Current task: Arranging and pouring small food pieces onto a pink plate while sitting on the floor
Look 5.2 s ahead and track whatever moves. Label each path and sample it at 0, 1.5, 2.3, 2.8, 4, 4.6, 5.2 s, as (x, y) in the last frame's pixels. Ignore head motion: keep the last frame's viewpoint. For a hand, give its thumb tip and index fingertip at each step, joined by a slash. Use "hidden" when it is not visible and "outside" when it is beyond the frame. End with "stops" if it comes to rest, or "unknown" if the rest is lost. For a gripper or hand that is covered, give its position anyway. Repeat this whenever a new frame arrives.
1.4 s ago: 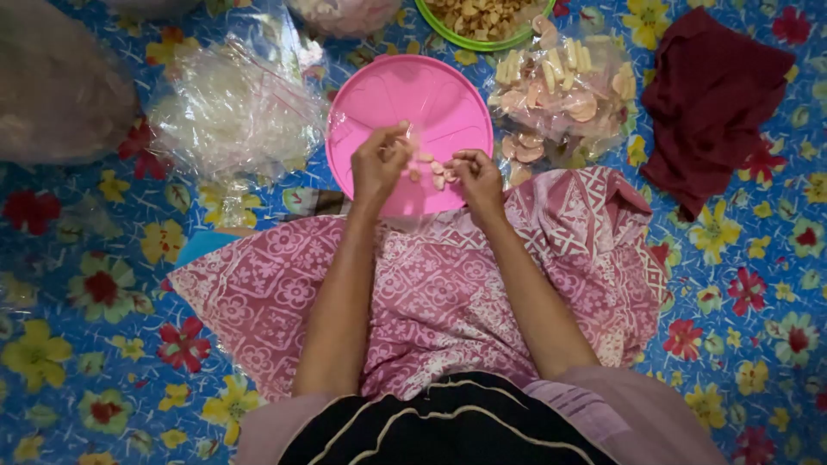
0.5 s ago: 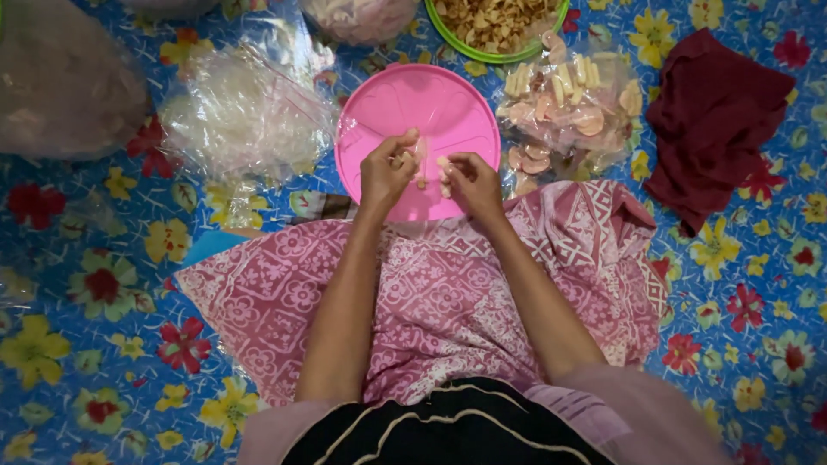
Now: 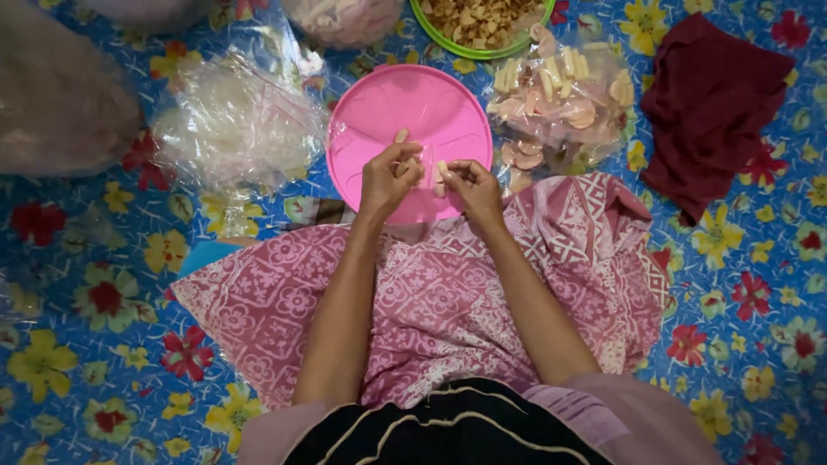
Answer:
small clear plastic bag of crackers: (419, 168) (424, 165) (423, 172) (369, 137) (423, 166) (426, 163) (418, 151)
left hand: (418, 172)/(422, 148) (432, 173)/(433, 151) (430, 169)/(431, 147) (373, 131)/(362, 110) (417, 157)/(416, 139) (431, 166)/(432, 139) (421, 151)/(417, 129)
right hand: (446, 177)/(450, 165) (439, 169)/(442, 160) (439, 173)/(441, 164) (422, 143)/(416, 132) (445, 163)/(451, 154) (444, 165)/(449, 159) (434, 152)/(437, 149)

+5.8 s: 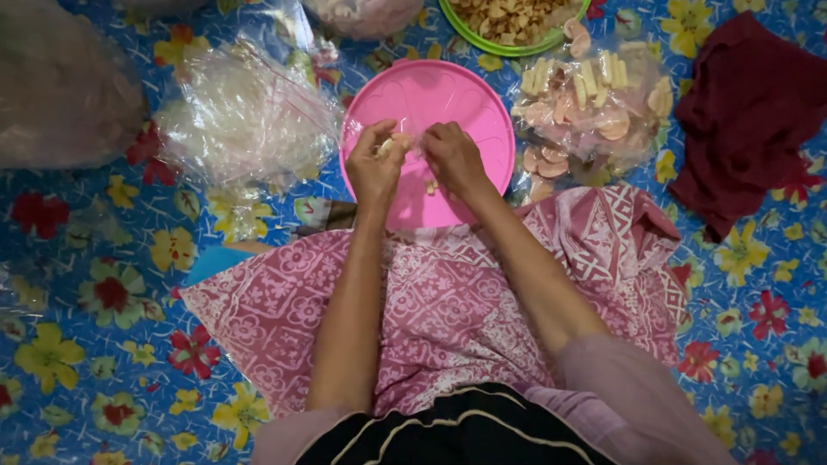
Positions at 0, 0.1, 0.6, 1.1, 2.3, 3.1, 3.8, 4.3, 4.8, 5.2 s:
small clear plastic bag of crackers: (394, 145) (396, 144) (440, 170) (444, 177) (449, 180) (450, 199) (629, 122) hidden hidden hidden
left hand: (408, 139)/(392, 117) (411, 140)/(397, 119) (441, 171)/(441, 147) (454, 180)/(450, 153) (450, 170)/(452, 165) (454, 186)/(451, 187) (433, 168)/(430, 153) (391, 144)/(419, 124) (338, 272)/(336, 265) (286, 301)/(294, 290)
right hand: (426, 155)/(425, 146) (431, 156)/(429, 150) (465, 176)/(466, 166) (461, 185)/(468, 172) (458, 177)/(466, 163) (463, 204)/(465, 200) (636, 132)/(666, 117) (550, 235)/(579, 203) (525, 287)/(563, 236) (526, 290)/(558, 240)

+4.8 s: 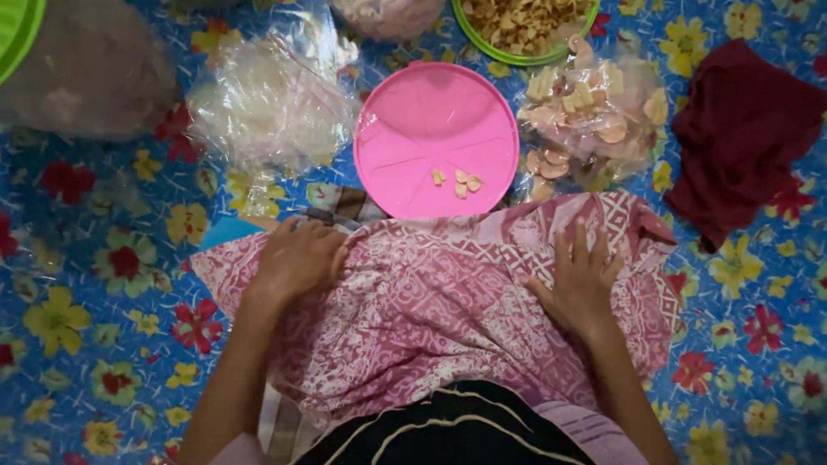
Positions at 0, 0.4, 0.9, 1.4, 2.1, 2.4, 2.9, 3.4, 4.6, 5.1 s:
small clear plastic bag: hidden hidden hidden hidden (306, 117) (366, 118) (450, 172) (458, 173) (458, 194) (454, 192)
left hand: (346, 249)/(344, 245) (297, 268)/(306, 259) (315, 163)/(302, 138) (302, 140)/(291, 117) (311, 124)/(299, 118) (347, 123)/(348, 111) (427, 171)/(432, 165) (409, 163)/(416, 155) (466, 191)/(461, 183) (460, 192)/(460, 186)
right hand: (524, 279)/(562, 231) (525, 282)/(557, 236) (494, 279)/(530, 232) (418, 258)/(414, 239) (414, 255)/(411, 242) (426, 228)/(422, 214) (487, 175)/(475, 172) (487, 174)/(484, 175) (461, 195)/(459, 191) (458, 198)/(458, 195)

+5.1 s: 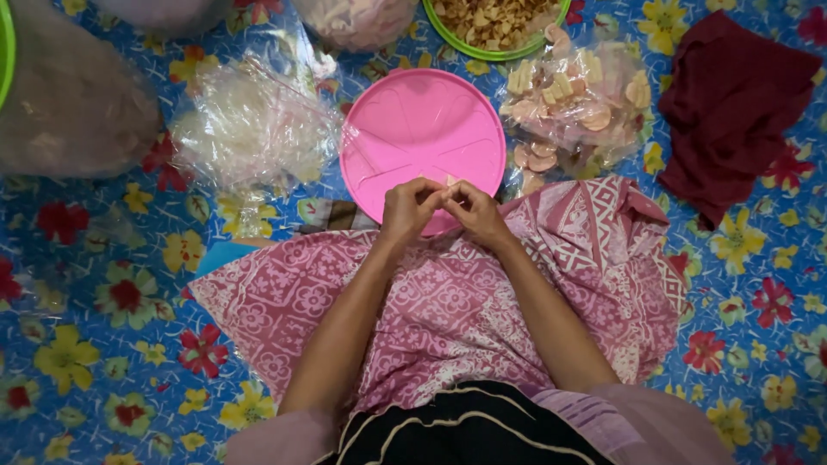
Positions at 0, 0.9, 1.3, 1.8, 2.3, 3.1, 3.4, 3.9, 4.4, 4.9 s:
small clear plastic bag: (439, 194) (425, 189) (436, 185) (444, 174) (448, 167) (430, 180) (430, 180) (430, 180) hidden hidden
clear plastic tub of crackers: (357, 19) (357, 19) (357, 19) outside outside (404, 37) (420, 37) stops
left hand: (445, 194)/(444, 188) (439, 190)/(434, 189) (414, 175)/(417, 157) outside outside (367, 128)/(345, 108) (372, 137)/(348, 116) (368, 133)/(344, 108) (366, 126)/(355, 114) (361, 124)/(344, 108)
right hand: (444, 200)/(444, 197) (449, 193)/(446, 188) (464, 191)/(456, 183) (468, 192)/(466, 175) (467, 183)/(467, 168) (419, 100)/(428, 64) (396, 106)/(411, 6) (379, 97)/(404, 28) (396, 139)/(395, 96) (392, 114)/(407, 52)

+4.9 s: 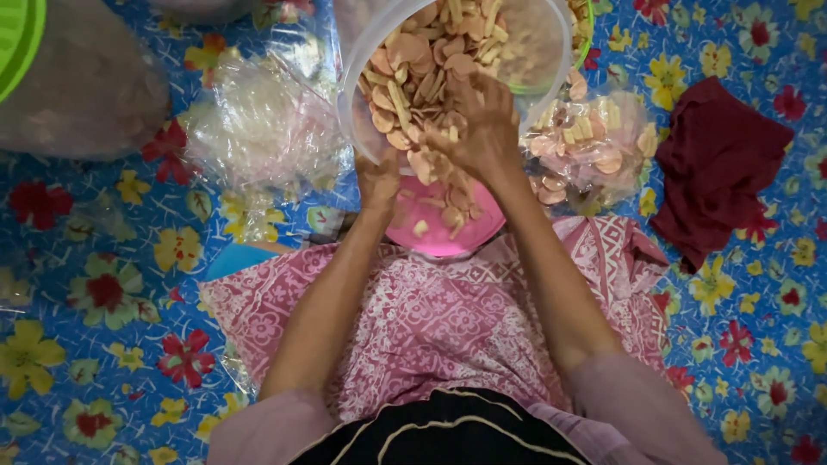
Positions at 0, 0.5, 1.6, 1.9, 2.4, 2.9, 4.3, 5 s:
clear plastic tub of crackers: (452, 67) (454, 71) (400, 47) (380, 23) (374, 45) stops
left hand: (393, 142)/(375, 123) (388, 145)/(365, 121) (379, 94)/(363, 80) (370, 23)/(362, 24) (349, 28)/(331, 31) (408, 218)/(399, 201) (411, 226)/(410, 210) (409, 227)/(407, 214)
right hand: (427, 137)/(451, 80) (411, 141)/(428, 77) (477, 225)/(472, 213) (488, 216)/(485, 210) (501, 213)/(500, 197) (475, 189)/(484, 182) (470, 183)/(477, 179) (479, 181)/(484, 176)

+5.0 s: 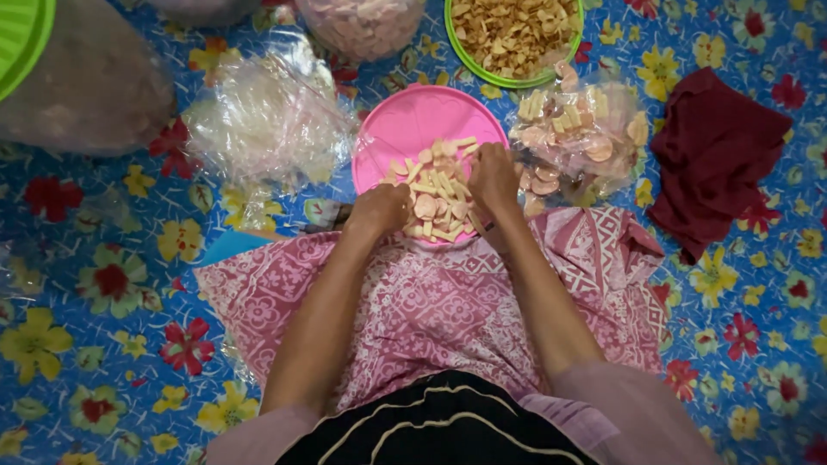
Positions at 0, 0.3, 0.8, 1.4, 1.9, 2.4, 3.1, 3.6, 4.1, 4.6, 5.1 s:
small clear plastic bag: hidden (468, 153) (452, 209) (456, 212) (453, 204) (456, 212) (456, 218) (458, 214) (454, 200) (451, 196) (443, 190)
left hand: (406, 211)/(404, 200) (409, 207)/(408, 195) (455, 211)/(460, 166) (454, 204)/(457, 199) (440, 177)/(444, 160) (470, 203)/(463, 199) (458, 207)/(451, 203) (462, 204)/(459, 200) (446, 189)/(456, 176) (452, 193)/(452, 170) (438, 186)/(438, 165)
right hand: (474, 166)/(479, 162) (491, 153)/(490, 151) (468, 200)/(468, 196) (468, 193)/(468, 189) (462, 195)/(462, 192) (462, 205)/(460, 201) (462, 212)/(464, 213) (470, 213)/(463, 206) (472, 208)/(470, 201) (475, 205)/(468, 192) (451, 222)/(453, 212)

